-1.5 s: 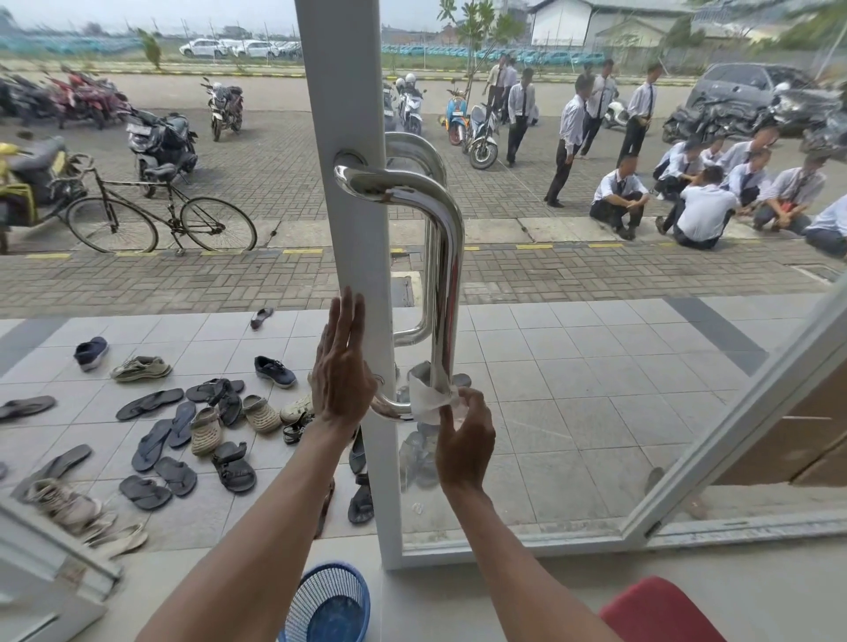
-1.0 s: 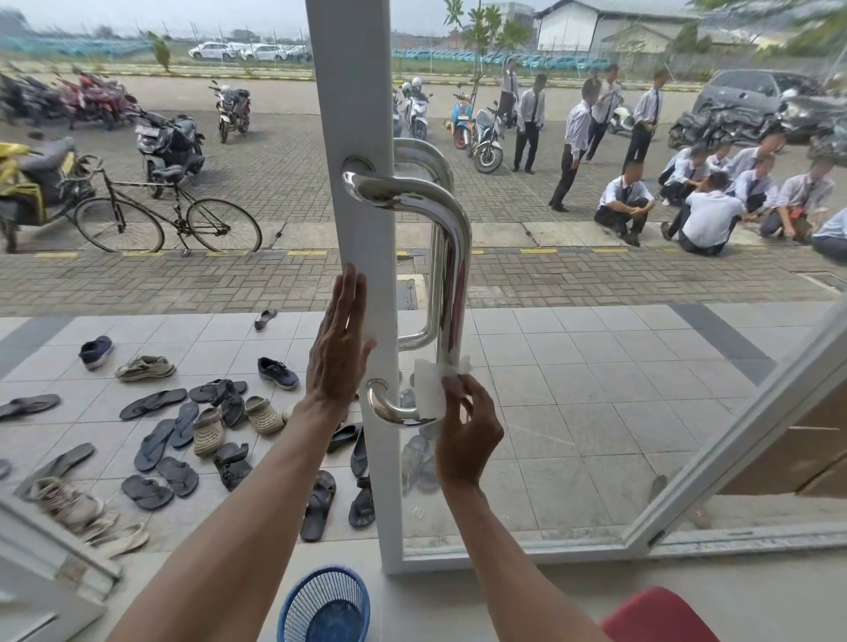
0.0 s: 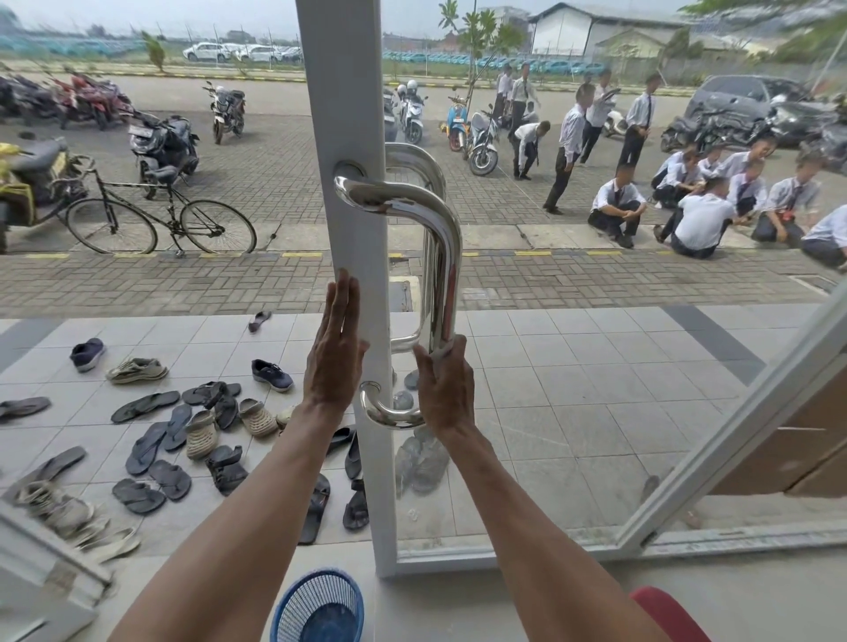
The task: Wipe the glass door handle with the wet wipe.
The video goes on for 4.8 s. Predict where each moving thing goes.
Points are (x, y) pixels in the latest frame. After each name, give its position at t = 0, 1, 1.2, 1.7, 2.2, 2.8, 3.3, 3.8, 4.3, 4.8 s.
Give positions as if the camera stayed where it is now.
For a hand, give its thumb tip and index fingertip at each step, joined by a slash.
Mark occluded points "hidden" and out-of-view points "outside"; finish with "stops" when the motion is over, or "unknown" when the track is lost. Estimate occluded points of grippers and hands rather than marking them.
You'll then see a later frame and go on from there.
white wet wipe: (442, 351) (443, 332) (444, 310) (455, 258) (351, 186) (345, 186) (340, 186) (344, 187) (368, 194) (390, 201)
left hand: (364, 349)/(351, 283) (367, 329)/(347, 253) (368, 331)/(348, 256) (367, 332)/(342, 260) (367, 331)/(337, 254) (368, 329)/(342, 258) (367, 329)/(343, 252) (367, 330)/(342, 254) (368, 329)/(344, 259) (366, 331)/(340, 253)
right hand: (417, 343)/(439, 353) (417, 333)/(441, 336) (418, 309)/(445, 313) (450, 258)/(445, 262) (347, 204)/(369, 205) (333, 172)/(332, 167) (364, 182)/(357, 187) (351, 192)/(357, 182) (353, 187)/(349, 200) (386, 214)/(405, 193)

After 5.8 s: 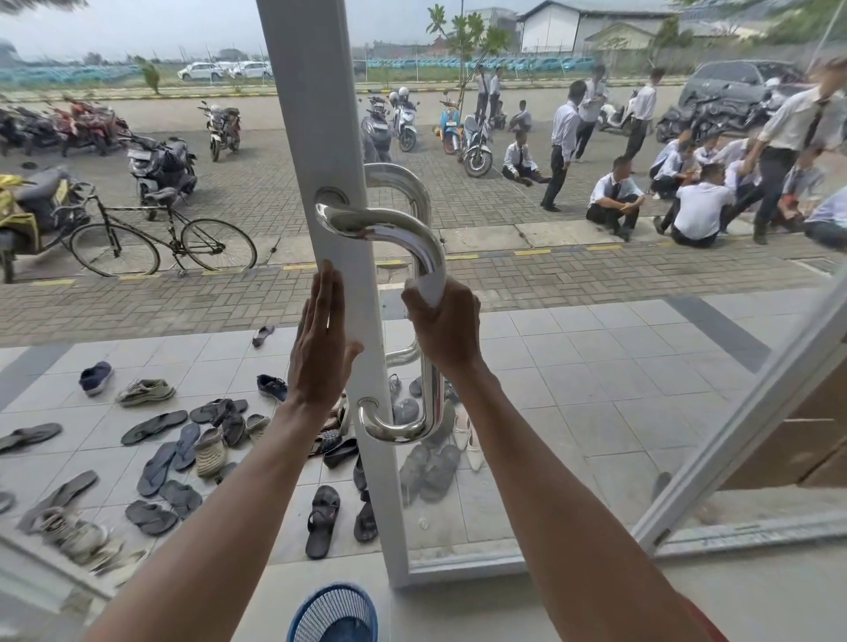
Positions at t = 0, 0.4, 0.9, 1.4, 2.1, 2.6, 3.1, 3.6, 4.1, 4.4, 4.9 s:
white wet wipe: (430, 287) (429, 331) (431, 360) (431, 402) (430, 415) (430, 432) (370, 449) (379, 431) (376, 404) (371, 410) (419, 404)
right hand: (405, 282)/(412, 306) (413, 326)/(422, 347) (412, 352)/(421, 374) (410, 392)/(419, 409) (406, 408)/(421, 413) (417, 440)/(419, 438) (370, 456)/(362, 433) (394, 465)/(404, 415) (366, 444)/(372, 390) (365, 456)/(363, 401) (418, 448)/(411, 404)

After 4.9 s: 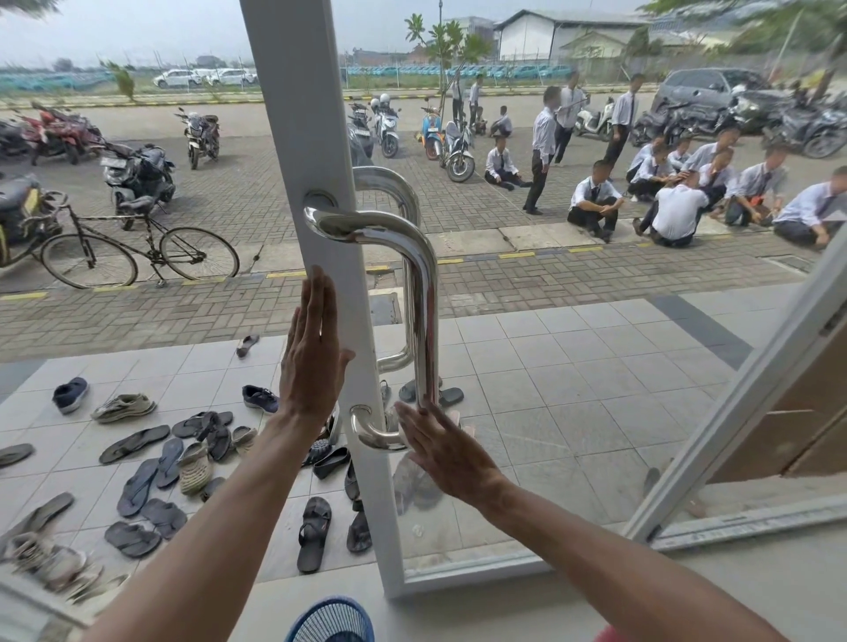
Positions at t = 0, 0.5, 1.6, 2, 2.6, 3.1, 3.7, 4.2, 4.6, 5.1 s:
white wet wipe: (413, 410) (434, 328) hidden hidden (356, 204) (360, 211) (363, 218) (405, 232) (405, 245) (413, 256)
right hand: (414, 455)/(405, 410) (415, 370)/(437, 324) (407, 356)/(425, 366) (405, 281)/(427, 291) (329, 200)/(358, 219) (315, 199)/(322, 213) (318, 244)/(365, 214) (399, 222)/(407, 227) (393, 248)/(405, 213) (393, 254)/(419, 232)

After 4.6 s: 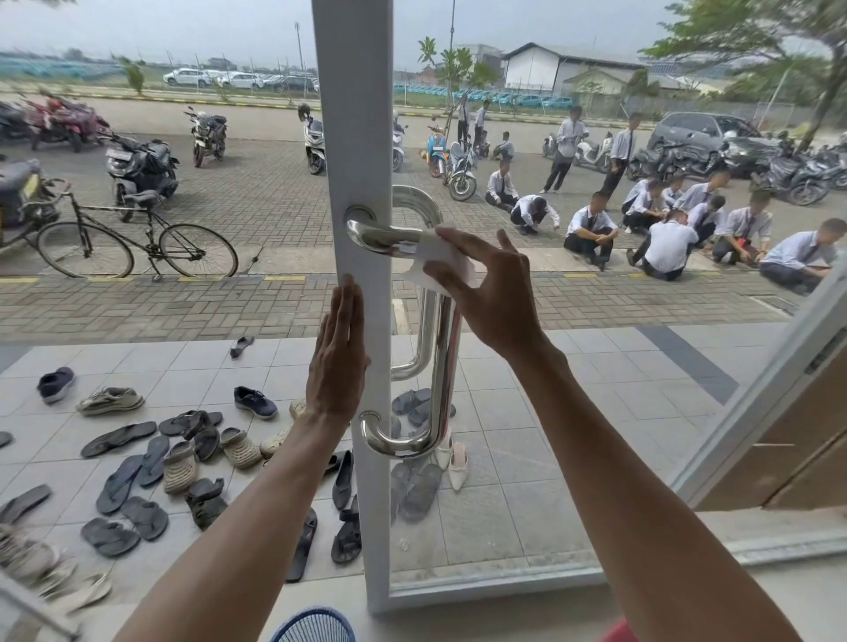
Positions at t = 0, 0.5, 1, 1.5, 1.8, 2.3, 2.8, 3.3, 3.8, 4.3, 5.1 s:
white wet wipe: (441, 262) (446, 273) (451, 301) (453, 298) (444, 375) (429, 441) (404, 449) (395, 448) (377, 447) (359, 434) (441, 429)
right hand: (431, 264)/(442, 233) (430, 270)/(452, 251) (434, 298)/(456, 292) (437, 293)/(461, 286) (426, 371)/(447, 370) (416, 438)/(432, 446) (408, 434)/(409, 447) (398, 434)/(407, 454) (379, 433)/(376, 452) (362, 422)/(371, 449) (418, 435)/(437, 437)

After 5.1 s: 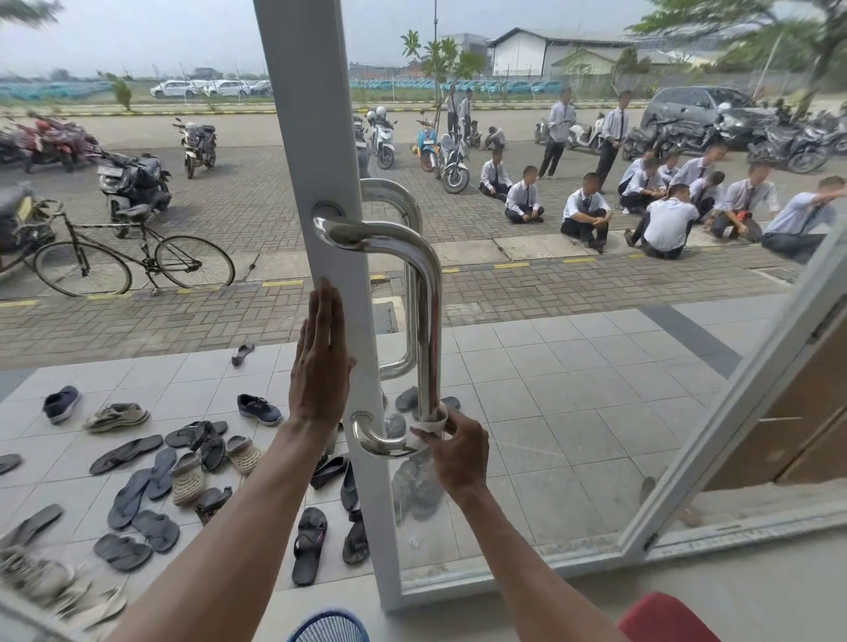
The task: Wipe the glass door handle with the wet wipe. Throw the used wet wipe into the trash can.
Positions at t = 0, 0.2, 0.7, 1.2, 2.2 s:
white wet wipe: (431, 425) (430, 393) (384, 215) (229, 312) (309, 627)
left hand: (351, 366)/(326, 294) (350, 366)/(327, 294) (328, 361)/(328, 296) (258, 424)/(236, 369) (298, 637)/(306, 636)
right hand: (409, 432)/(428, 433) (406, 400)/(425, 400) (365, 217)/(384, 189) (200, 307)/(222, 289) (298, 633)/(305, 633)

